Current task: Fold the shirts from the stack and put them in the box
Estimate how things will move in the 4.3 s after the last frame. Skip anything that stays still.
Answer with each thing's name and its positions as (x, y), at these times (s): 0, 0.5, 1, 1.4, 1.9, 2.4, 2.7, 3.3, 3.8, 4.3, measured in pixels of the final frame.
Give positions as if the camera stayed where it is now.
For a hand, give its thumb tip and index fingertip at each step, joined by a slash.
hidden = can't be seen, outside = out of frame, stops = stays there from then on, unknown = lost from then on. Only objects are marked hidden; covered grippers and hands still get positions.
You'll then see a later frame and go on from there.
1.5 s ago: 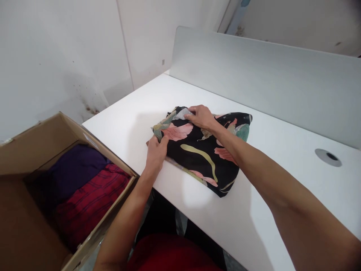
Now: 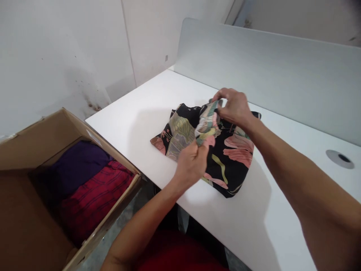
black floral shirt: (212, 149) (205, 149) (205, 149) (206, 147) (212, 143) (213, 139) (213, 139) (211, 140) (209, 141) (206, 139)
left hand: (206, 141)/(212, 148) (183, 145)/(183, 156) (168, 148)/(171, 164) (164, 142)/(163, 144) (176, 127)/(170, 129) (179, 127)/(177, 128) (179, 120)/(179, 122) (175, 123)/(169, 124) (170, 122)/(168, 125) unknown
right hand: (216, 106)/(211, 103) (191, 108)/(187, 108) (180, 113)/(176, 113) (194, 114)/(186, 108) (230, 159)/(223, 151) (230, 166)/(222, 157) (229, 167)/(220, 157) (229, 168)/(220, 159) (246, 168)/(238, 159) (248, 167)/(241, 158)

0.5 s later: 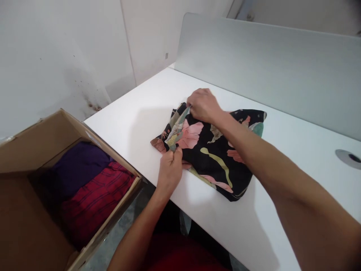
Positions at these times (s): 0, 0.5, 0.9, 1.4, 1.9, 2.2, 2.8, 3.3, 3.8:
black floral shirt: (208, 151) (207, 150) (209, 149) (215, 144) (216, 140) (216, 139) (214, 140) (212, 141) (209, 139)
left hand: (184, 146)/(185, 158) (168, 150)/(172, 167) (165, 144)/(163, 146) (177, 128)/(171, 129) (180, 127)/(178, 128) (180, 120)/(180, 122) (176, 123)/(170, 124) (170, 122)/(168, 125) unknown
right hand: (193, 107)/(189, 107) (181, 112)/(177, 112) (195, 113)/(188, 107) (235, 161)/(227, 152) (235, 168)/(225, 158) (233, 169)/(223, 159) (233, 171)/(224, 160) (251, 170)/(243, 160) (253, 169)/(245, 159)

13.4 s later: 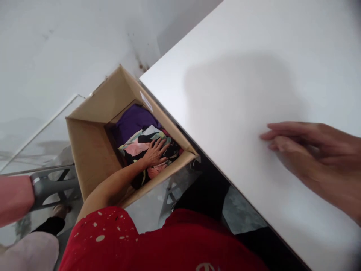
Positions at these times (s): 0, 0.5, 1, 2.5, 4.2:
black floral shirt: (144, 151) (178, 165) stops

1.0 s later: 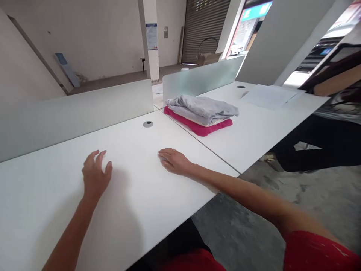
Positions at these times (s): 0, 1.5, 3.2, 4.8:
light grey button-up shirt: (203, 105) hidden (203, 112) (165, 156)
right hand: (162, 162)/(157, 158) (120, 230)/(129, 219) (117, 95)/(127, 97) (133, 124)/(147, 134)

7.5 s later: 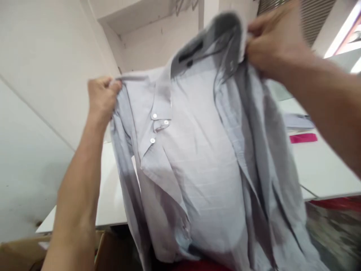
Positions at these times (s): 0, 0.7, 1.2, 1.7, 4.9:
light grey button-up shirt: (197, 158) (189, 189) (187, 187) (181, 187) (247, 239)
left hand: (120, 87)/(113, 96) (155, 161)/(153, 157) (145, 152)/(147, 154) (143, 146)/(144, 147) (183, 171)/(176, 155)
right hand: (222, 54)/(218, 61) (191, 155)/(193, 150) (202, 152)/(204, 153) (188, 146)/(190, 145) (227, 134)/(231, 133)

